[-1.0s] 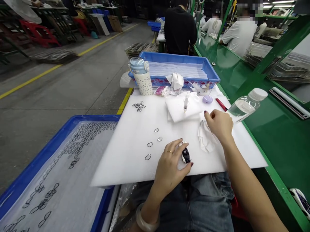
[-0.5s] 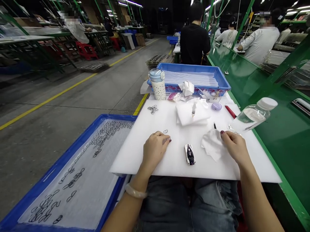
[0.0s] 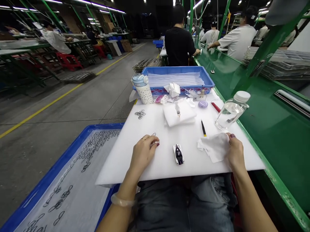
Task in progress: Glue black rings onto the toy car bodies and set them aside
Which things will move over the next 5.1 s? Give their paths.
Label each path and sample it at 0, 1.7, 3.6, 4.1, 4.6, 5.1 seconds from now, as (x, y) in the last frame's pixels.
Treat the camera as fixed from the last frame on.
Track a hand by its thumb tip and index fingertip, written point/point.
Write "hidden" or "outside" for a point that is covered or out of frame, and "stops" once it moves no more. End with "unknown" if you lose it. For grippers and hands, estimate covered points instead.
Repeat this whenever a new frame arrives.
white wiping cloth: hidden (276, 103) (237, 164) (191, 179) (184, 159) (190, 158)
clear bottle with white cap: (232, 111) (245, 112) (226, 110) stops
small black oval ring: (154, 134) (154, 134) (154, 138) (183, 162) (166, 160) (169, 163)
left hand: (156, 143)/(159, 143) (160, 147)/(163, 149) (155, 138)/(157, 139) (184, 162)/(186, 157) (168, 160)/(172, 159) (170, 161)/(172, 158)

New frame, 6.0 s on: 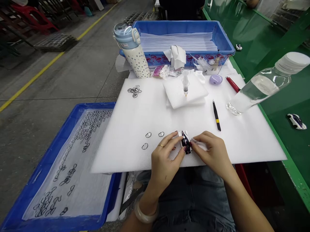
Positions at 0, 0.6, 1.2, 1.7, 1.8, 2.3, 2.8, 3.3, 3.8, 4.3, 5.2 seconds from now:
black and white toy car: (186, 142) (191, 143) (185, 145) (183, 146) (184, 147) (181, 153) (220, 168) (275, 188) outside stops
black and white toy car: (296, 121) (296, 121) (296, 121) (296, 121) (296, 121) (296, 121) (305, 146) (291, 129) (189, 159) (187, 151) (187, 146)
white wiping cloth: (198, 144) (194, 143) (200, 144) (198, 143) (199, 143) (228, 132) stops
glue syringe: (186, 85) (186, 85) (186, 85) (186, 85) (186, 85) (186, 85) (186, 85) (186, 85) (188, 87) (198, 121) (218, 136)
left hand: (182, 146)/(183, 137) (183, 145)/(183, 137) (186, 150)/(185, 135) (181, 146)/(185, 137) (181, 146)/(185, 136) (182, 150)/(174, 123) (178, 150)/(174, 129) (186, 153)/(187, 139) (189, 157)/(192, 140) (193, 149)/(192, 134) (194, 148)/(192, 135)
right hand: (192, 142)/(191, 143) (188, 142)/(190, 142) (193, 142)/(192, 143) (191, 143)/(190, 143) (193, 142)/(191, 144) (195, 140)/(196, 125) (296, 145)/(308, 136) (278, 138)/(286, 124) (187, 93)/(186, 89) (193, 121)/(192, 126) (246, 126)/(217, 146)

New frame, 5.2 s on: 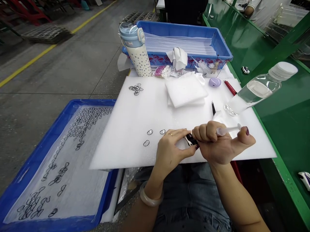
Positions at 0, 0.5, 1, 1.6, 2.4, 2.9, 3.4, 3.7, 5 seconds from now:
white wiping cloth: (224, 120) (224, 120) (224, 120) (224, 120) (224, 120) (224, 120) (224, 120) (224, 120) (271, 149)
glue syringe: (220, 131) (221, 134) (205, 105) (194, 85) stops
black tweezers with yellow band: (214, 109) (214, 109) (221, 103) (240, 89) (205, 143) (206, 143) (207, 132) (207, 126) (207, 126)
small black oval ring: (163, 132) (163, 132) (163, 132) (163, 132) (163, 132) (163, 132) (163, 132) (163, 132) (172, 142)
left hand: (194, 145)/(193, 133) (194, 145)/(193, 132) (193, 146)/(192, 133) (194, 148)/(193, 135) (195, 148)/(192, 134) (195, 149)/(192, 134) (194, 149)/(192, 134) (190, 152)/(192, 136) (174, 144)/(173, 139)

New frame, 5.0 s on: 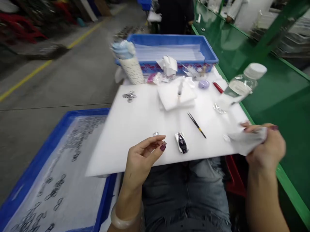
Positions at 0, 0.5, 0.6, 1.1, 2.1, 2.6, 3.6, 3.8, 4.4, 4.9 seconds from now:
white wiping cloth: (246, 140) (202, 157) (192, 152) (200, 149) (215, 158) (203, 159) (173, 164) (201, 142) (194, 145) (194, 145)
small black oval ring: (164, 143) (177, 152) (177, 152) (177, 154) (139, 145) (143, 153) (165, 159) (172, 157) (184, 147) hidden
left hand: (165, 144)/(164, 140) (178, 153)/(180, 149) (178, 153)/(180, 149) (180, 156)/(181, 152) (139, 146)/(141, 144) (141, 152)/(147, 149) (167, 159)/(167, 154) (171, 156)/(171, 152) (183, 147)/(184, 143) (180, 146)/(181, 138)
right hand: (264, 129)/(250, 135) (193, 157)/(196, 157) (190, 156)/(187, 154) (205, 153)/(197, 149) (213, 151)/(210, 148) unknown

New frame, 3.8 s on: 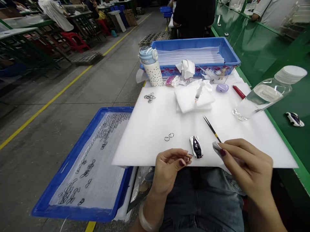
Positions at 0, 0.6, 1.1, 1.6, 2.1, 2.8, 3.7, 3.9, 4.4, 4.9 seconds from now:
black and white toy car: (196, 146) (196, 146) (197, 146) (200, 149) (198, 148) (200, 147) outside stops
black and white toy car: (294, 119) (294, 119) (294, 119) (294, 119) (294, 119) (294, 119) outside (287, 132) (194, 156) (195, 153)
white wiping cloth: (218, 148) (209, 150) (209, 150) (229, 167) (244, 137) stops
glue syringe: (199, 92) (199, 92) (199, 92) (199, 92) (199, 92) (199, 92) (199, 92) (199, 92) (198, 96) (195, 117)
small black oval ring: (187, 159) (199, 150) hidden hidden hidden hidden hidden hidden hidden hidden
left hand: (188, 158)/(187, 154) (198, 150)/(198, 146) (194, 149)/(195, 141) (200, 156)/(201, 140) (197, 150)/(198, 141) (189, 145)/(193, 137) (190, 148)/(192, 143) (193, 149)/(195, 140) (194, 161)/(196, 146) (195, 156)/(199, 142)
right hand: (220, 153)/(212, 149) (204, 147)/(201, 146) (203, 146)/(201, 146) (219, 146)/(212, 145) (211, 156)/(205, 149) (201, 152)/(202, 139) outside (282, 142)/(294, 128) (196, 102)/(197, 100) (195, 117)/(191, 119)

